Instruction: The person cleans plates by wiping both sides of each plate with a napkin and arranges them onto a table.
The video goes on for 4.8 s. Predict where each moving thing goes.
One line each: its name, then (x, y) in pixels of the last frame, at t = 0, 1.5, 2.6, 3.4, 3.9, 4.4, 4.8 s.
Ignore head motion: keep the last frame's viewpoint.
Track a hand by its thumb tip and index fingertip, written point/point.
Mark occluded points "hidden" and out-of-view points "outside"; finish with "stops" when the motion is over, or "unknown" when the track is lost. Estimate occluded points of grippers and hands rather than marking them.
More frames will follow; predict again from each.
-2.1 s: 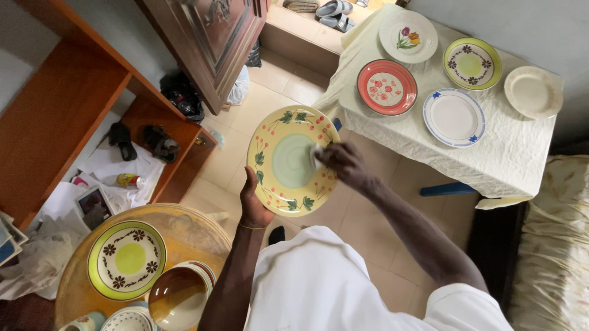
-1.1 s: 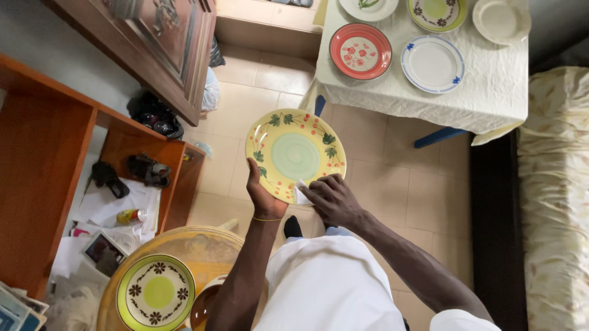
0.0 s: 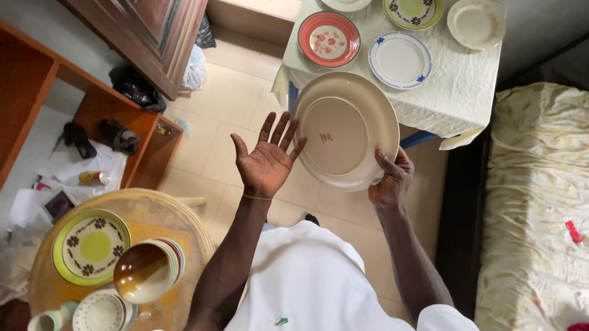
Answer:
yellow plate with leaf pattern: (346, 131) (262, 119) (245, 111) (255, 106) (258, 115) (260, 119) (270, 121)
white napkin: hidden hidden (228, 128) (253, 134) (254, 63) (262, 94) (249, 99)
left hand: (230, 133)/(273, 113) (198, 114)/(223, 108) (206, 112)/(213, 137) (211, 108)/(214, 134) (229, 112)/(231, 138) (231, 114)/(236, 139) (237, 115)/(242, 141)
right hand: (380, 150)/(381, 141) (316, 125)/(304, 119) (242, 134)/(227, 121) (269, 145)/(255, 133) (267, 73)/(259, 58) (265, 81)/(260, 78) (264, 100)/(260, 83)

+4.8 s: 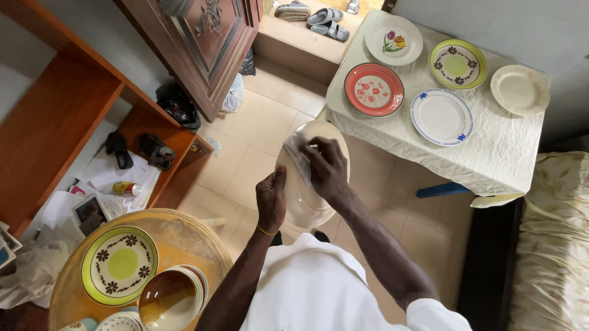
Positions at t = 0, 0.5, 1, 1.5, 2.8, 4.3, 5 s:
yellow plate with leaf pattern: (312, 175) (304, 172) (286, 159) (285, 153) (289, 164) (303, 162) (296, 162)
white napkin: (297, 154) (324, 123) (296, 186) (316, 154) (283, 201) (293, 191) (271, 171)
left hand: (281, 166)/(282, 191) (263, 164)/(266, 188) (231, 165)/(243, 154) (233, 160)/(242, 149) (240, 167)/(255, 158) (242, 143)/(279, 141) (256, 153)/(274, 151)
right hand: (311, 156)/(310, 142) (332, 137)/(330, 124) (316, 201)/(305, 190) (334, 171)/(325, 159) (308, 219)/(291, 203) (309, 201)/(300, 190) (287, 186)/(273, 167)

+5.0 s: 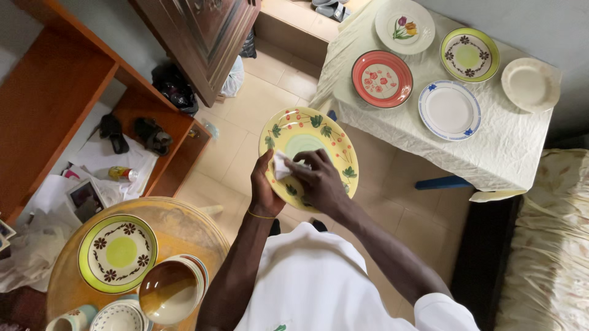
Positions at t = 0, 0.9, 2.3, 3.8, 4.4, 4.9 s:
yellow plate with leaf pattern: (308, 158) (300, 166) (355, 217) (376, 195) (372, 205) (339, 207)
white napkin: (283, 166) (308, 196) (367, 173) (357, 215) (384, 169) (343, 237)
left hand: (267, 147)/(285, 146) (250, 158)/(268, 146) (305, 203)/(329, 189) (337, 186)/(355, 177) (332, 197)/(347, 185) (299, 213)/(310, 195)
right hand: (298, 182)/(285, 163) (325, 203)/(312, 199) (382, 191)/(370, 173) (376, 230)/(361, 216) (400, 184)/(386, 169) (360, 250)/(348, 238)

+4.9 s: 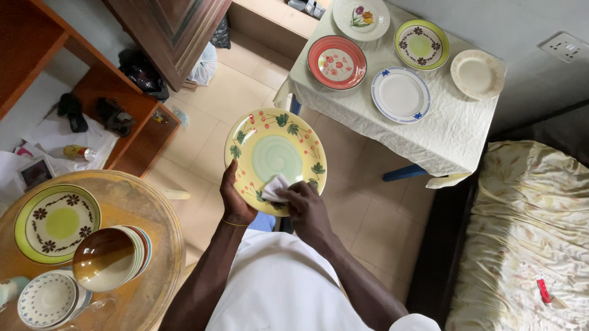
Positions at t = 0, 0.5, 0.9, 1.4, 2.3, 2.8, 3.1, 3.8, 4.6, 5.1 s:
yellow plate with leaf pattern: (275, 162) (237, 182) (184, 202) (166, 219) (241, 234) (251, 234) (247, 237) (172, 274) outside outside
white napkin: (275, 189) (268, 148) (159, 195) (221, 185) (241, 214) (282, 208) (254, 262) (164, 239) (135, 295) (136, 242)
left hand: (232, 162)/(249, 151) (193, 188)/(212, 173) (131, 222)/(160, 199) (102, 238)/(142, 210) (176, 239)/(208, 219) (190, 252)/(220, 224) (188, 257)/(217, 228) (111, 305)/(144, 267) outside outside
right hand: (292, 203)/(279, 190) (269, 164)/(266, 152) (164, 221)/(137, 206) (225, 203)/(210, 194) (251, 230)/(233, 228) (298, 231)/(278, 217) (271, 286)/(255, 276) (173, 273)/(148, 264) (109, 318)/(98, 308) (119, 263)/(120, 254)

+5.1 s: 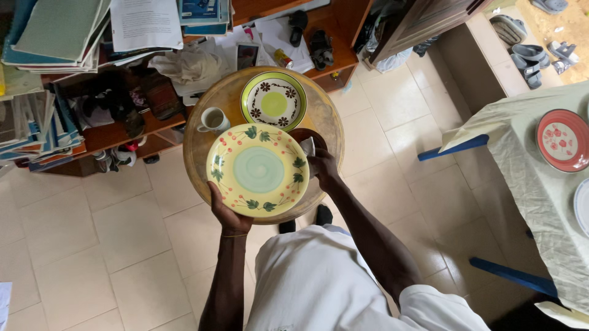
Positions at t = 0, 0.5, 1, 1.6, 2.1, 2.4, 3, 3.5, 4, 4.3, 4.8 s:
yellow plate with leaf pattern: (258, 170) (274, 165) (329, 177) (410, 206) (487, 233) (529, 233) outside outside outside outside outside
left hand: (209, 183)/(225, 164) (224, 170)/(244, 154) (283, 164)/(305, 156) (376, 189)/(381, 183) (455, 209)/(455, 203) (502, 196)/(502, 196) (576, 159)/(584, 170) outside outside outside outside
right hand: (310, 156)/(309, 150) (328, 154)/(327, 150) (387, 181)/(364, 173) (470, 225)/(446, 209) (547, 264)/(521, 242) (583, 272)/(560, 248) outside outside outside outside outside

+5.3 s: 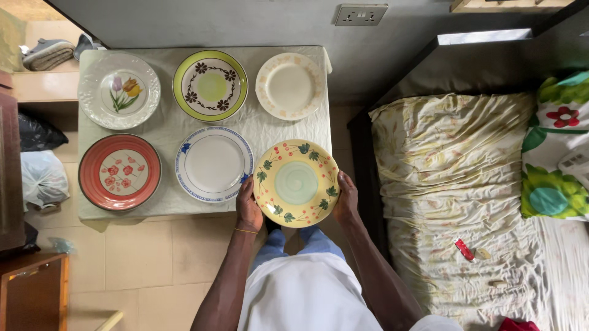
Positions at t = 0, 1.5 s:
yellow plate with leaf pattern: (296, 183) (285, 165)
right hand: (341, 173)/(333, 169) (314, 162)/(317, 152)

